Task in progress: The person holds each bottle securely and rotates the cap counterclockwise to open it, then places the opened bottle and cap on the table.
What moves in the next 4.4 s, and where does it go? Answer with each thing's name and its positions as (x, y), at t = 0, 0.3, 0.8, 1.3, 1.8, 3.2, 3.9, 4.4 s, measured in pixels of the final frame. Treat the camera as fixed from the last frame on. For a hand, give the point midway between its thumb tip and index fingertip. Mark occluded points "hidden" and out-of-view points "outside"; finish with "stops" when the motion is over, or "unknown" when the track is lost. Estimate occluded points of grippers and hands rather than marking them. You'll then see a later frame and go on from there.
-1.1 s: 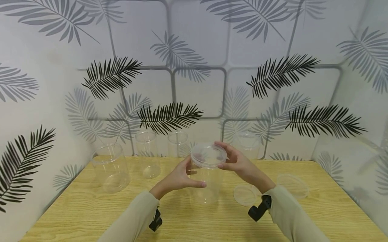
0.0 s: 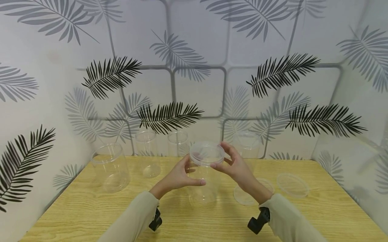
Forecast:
clear plastic jar: (204, 179) (205, 179) (207, 178) (207, 179) (206, 177) (207, 177) (205, 170) (208, 166)
round translucent lid: (207, 153) (207, 153) (209, 153) (209, 153) (209, 152) (212, 150) (236, 146) (250, 150)
right hand: (216, 151) (214, 151) (215, 150) (218, 149) (215, 149) (218, 145) (236, 141) (250, 145)

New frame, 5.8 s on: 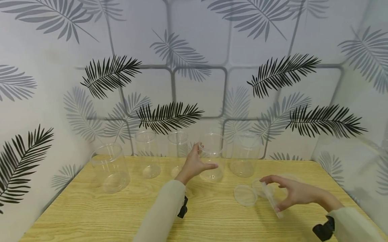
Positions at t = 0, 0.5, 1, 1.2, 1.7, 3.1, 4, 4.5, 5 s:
round translucent lid: (272, 200) (273, 210) (274, 215) stops
left hand: (210, 151) (208, 152) (207, 152) (206, 153) (206, 152) (214, 137) (232, 143) (241, 147) (240, 152)
right hand: (261, 187) (261, 200) (259, 207) (259, 207) (259, 207) (257, 146) (255, 140) (253, 140) (252, 139)

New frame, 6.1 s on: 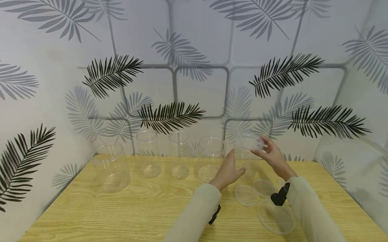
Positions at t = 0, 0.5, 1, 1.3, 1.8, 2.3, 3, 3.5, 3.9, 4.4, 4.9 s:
clear plastic jar: (246, 159) (248, 161) (249, 165) (249, 168) (244, 174) (228, 181) (209, 185) (202, 184) (201, 184) (201, 182) (201, 186)
round translucent lid: (250, 141) (252, 142) (254, 145) (254, 147) (247, 152) (230, 157) (210, 160) (203, 160) (202, 159) (201, 156) (203, 160)
left hand: (237, 155) (239, 154) (241, 154) (241, 155) (235, 160) (224, 165) (207, 168) (200, 167) (199, 166) (199, 164) (200, 168)
right hand: (253, 141) (256, 142) (259, 143) (259, 144) (252, 149) (237, 154) (218, 156) (209, 156) (206, 155) (206, 153) (208, 155)

